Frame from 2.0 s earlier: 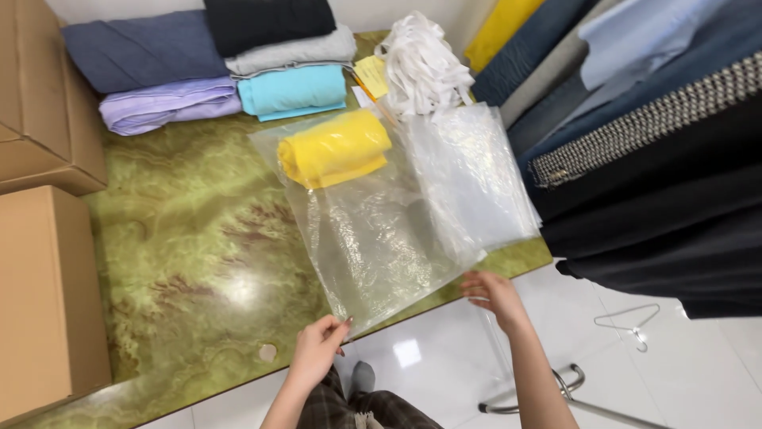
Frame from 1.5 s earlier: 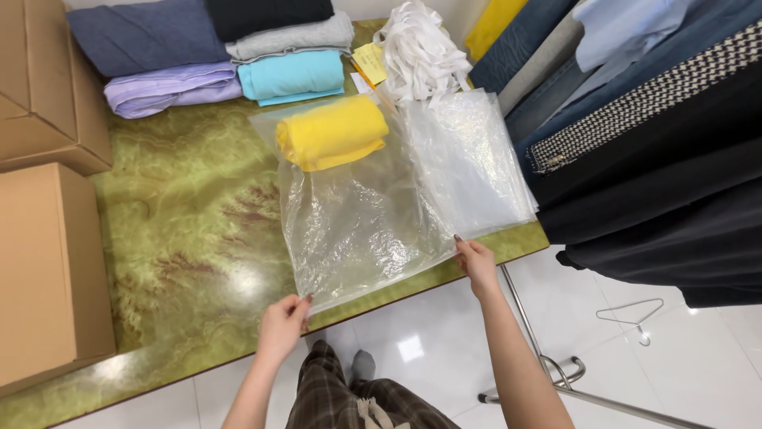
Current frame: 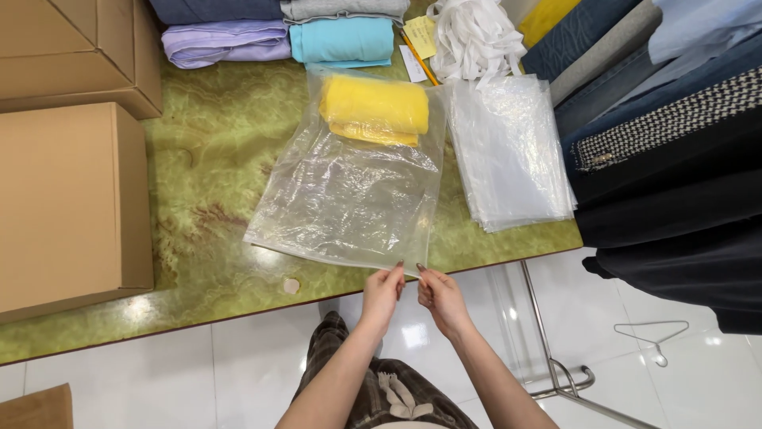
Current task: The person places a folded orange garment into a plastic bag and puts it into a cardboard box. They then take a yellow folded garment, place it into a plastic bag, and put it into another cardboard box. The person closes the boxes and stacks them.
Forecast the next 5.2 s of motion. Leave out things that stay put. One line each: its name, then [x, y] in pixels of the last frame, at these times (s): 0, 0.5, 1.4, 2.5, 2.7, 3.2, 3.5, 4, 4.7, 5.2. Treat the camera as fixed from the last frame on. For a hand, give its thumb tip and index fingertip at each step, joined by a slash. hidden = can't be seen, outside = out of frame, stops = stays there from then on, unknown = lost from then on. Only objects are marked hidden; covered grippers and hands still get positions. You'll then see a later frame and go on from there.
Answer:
clear plastic bag with yellow garment: [361, 170] [366, 168] [368, 170] [373, 146] [372, 152] [371, 161] [368, 172] [362, 179] [362, 179] [359, 170]
left hand: [405, 266]/[403, 285] [320, 252]/[322, 265] [261, 235]/[240, 234] [364, 156]/[362, 121] [364, 156]/[362, 124] [352, 193]/[344, 164] [345, 211]/[337, 183] [255, 206]/[279, 178] [288, 189]/[299, 175] [284, 166]/[298, 165]
right hand: [419, 271]/[425, 286] [441, 263]/[452, 280] [465, 223]/[480, 226] [369, 157]/[394, 127] [369, 158]/[392, 130] [372, 191]/[393, 164] [370, 210]/[390, 183] [431, 227]/[443, 226] [438, 233]/[429, 206] [433, 200]/[430, 201]

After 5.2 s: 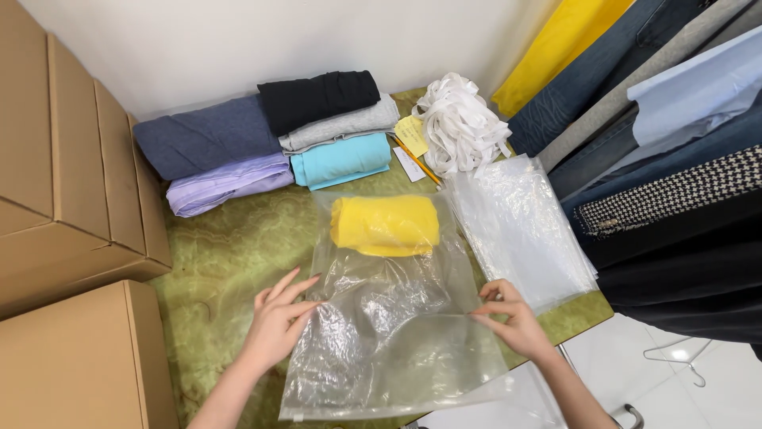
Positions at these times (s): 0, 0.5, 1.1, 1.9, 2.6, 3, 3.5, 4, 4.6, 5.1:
clear plastic bag with yellow garment: [387, 292] [390, 256] [389, 268] [382, 274] [389, 262] [386, 266] [385, 267] [385, 269] [380, 275] [380, 275]
left hand: [315, 312]/[327, 306] [311, 279]/[319, 284] [313, 299]/[320, 287] [307, 305]/[309, 319] [384, 258]/[370, 234] [377, 265]/[369, 238] [373, 266]/[368, 237] [371, 266]/[365, 237] [320, 266]/[293, 267] [320, 266]/[322, 279]
right hand: [473, 318]/[468, 317] [492, 258]/[487, 267] [484, 291]/[475, 288] [466, 286]/[468, 296] [390, 256]/[402, 232] [390, 263]/[401, 236] [393, 262]/[401, 236] [396, 260]/[404, 235] [450, 259]/[469, 257] [439, 254]/[443, 265]

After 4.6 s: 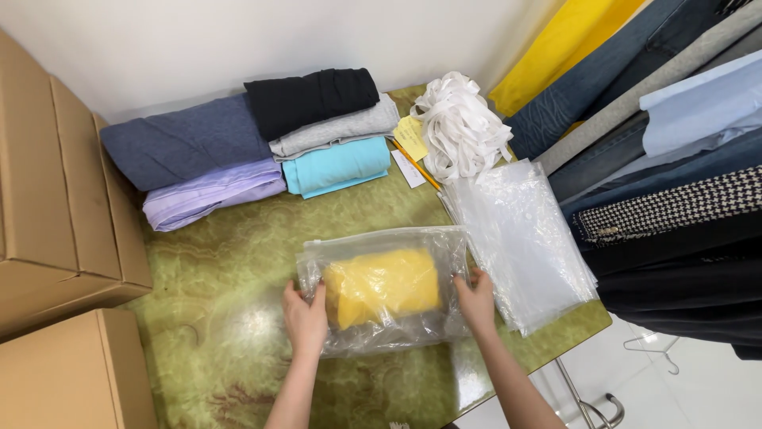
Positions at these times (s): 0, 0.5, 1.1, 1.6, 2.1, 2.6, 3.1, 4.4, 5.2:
clear plastic bag with yellow garment: [381, 288] [381, 289] [450, 249] [498, 220] [494, 224] [501, 230] stops
left hand: [319, 284]/[289, 283] [318, 282]/[320, 296] [389, 249]/[389, 254] [453, 221]/[431, 211] [463, 236]/[440, 209] [331, 306]/[299, 277] outside/[77, 427] unknown
right hand: [456, 273]/[474, 269] [443, 266]/[448, 279] [519, 220]/[518, 225] [554, 199]/[582, 190] [498, 198]/[508, 178] [364, 252]/[369, 224] outside/[181, 375] unknown

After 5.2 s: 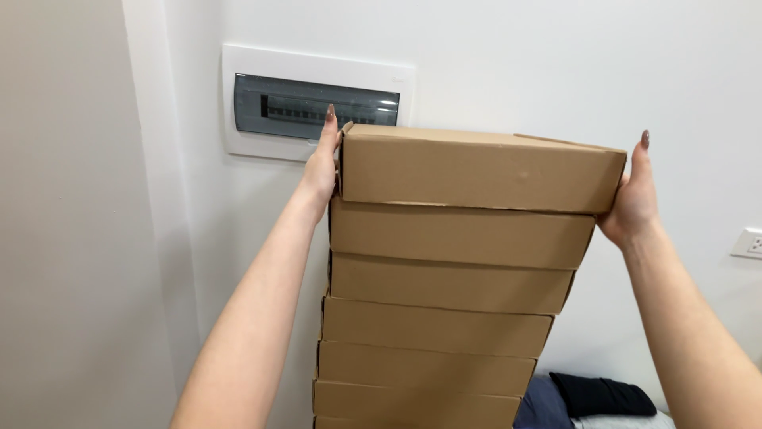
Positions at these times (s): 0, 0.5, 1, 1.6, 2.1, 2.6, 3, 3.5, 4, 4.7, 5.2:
brown cardboard box with hinged lid: [480, 167] [489, 155] [657, 161] outside outside outside outside outside outside outside outside
left hand: [328, 111]/[355, 127] [345, 119]/[349, 144] [509, 151]/[466, 113] outside outside outside outside outside outside [655, 389]/[601, 359] [582, 375]/[538, 360]
right hand: [648, 136]/[577, 158] [632, 142]/[614, 135] outside outside outside outside outside outside outside outside [684, 372]/[711, 349]

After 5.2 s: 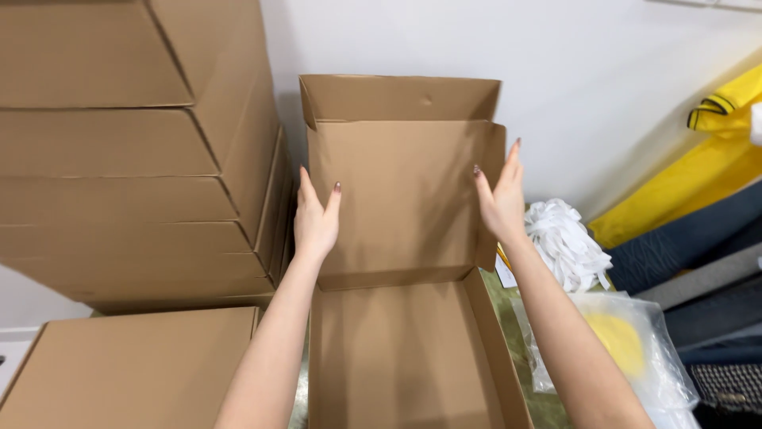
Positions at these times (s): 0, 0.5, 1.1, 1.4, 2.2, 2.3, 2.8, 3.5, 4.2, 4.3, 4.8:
clear plastic bag with yellow garment: [617, 346] [617, 346] [589, 345] [584, 348] [569, 348] [569, 349] [571, 347] [519, 330] [384, 349] [386, 349] [387, 359]
left hand: [340, 186]/[302, 170] [381, 236]/[368, 222] [563, 349]/[511, 332] [565, 335]/[517, 337] [535, 334]/[534, 344] [541, 333]/[540, 345] [586, 329]/[586, 339] [525, 338]/[524, 341] [324, 354]/[323, 354] [333, 354]/[322, 348] [314, 246]/[287, 223]
right hand: [477, 171]/[519, 141] [513, 271]/[515, 250] [676, 361]/[695, 360] [661, 350]/[661, 355] [662, 350]/[671, 353] [660, 351]/[666, 353] [639, 350]/[635, 350] [619, 343]/[604, 332] [434, 344]/[447, 324] [437, 346]/[450, 323] [487, 241]/[511, 218]

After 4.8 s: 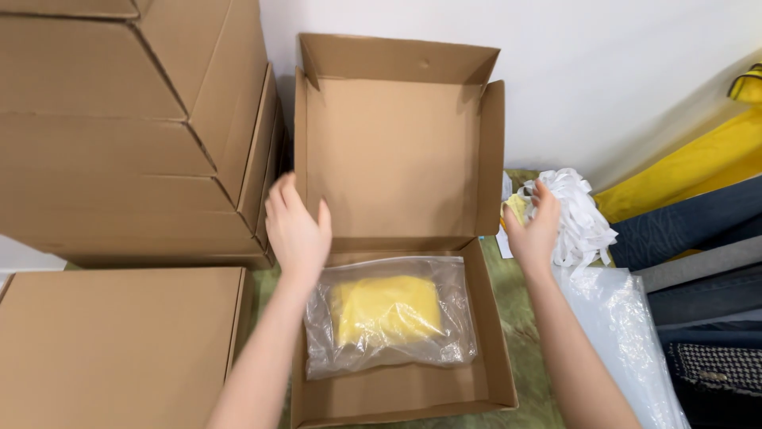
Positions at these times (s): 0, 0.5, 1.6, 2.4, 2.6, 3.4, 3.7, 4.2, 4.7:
brown cardboard box with hinged lid: [393, 241] [392, 239] [416, 344] [404, 360] [404, 360] [405, 356] [419, 410] [455, 378] [448, 347]
left hand: [320, 203]/[291, 176] [299, 190]/[301, 197] [306, 399]/[293, 370] outside outside [323, 412]/[294, 371] outside/[272, 385] [310, 413]/[297, 362] [279, 336]/[269, 356]
right hand: [507, 208]/[538, 183] [493, 189]/[492, 200] [538, 358]/[543, 327] outside outside/[489, 415] [485, 411]/[522, 362] [566, 417]/[566, 366] [603, 348]/[588, 317] [617, 298]/[604, 329]

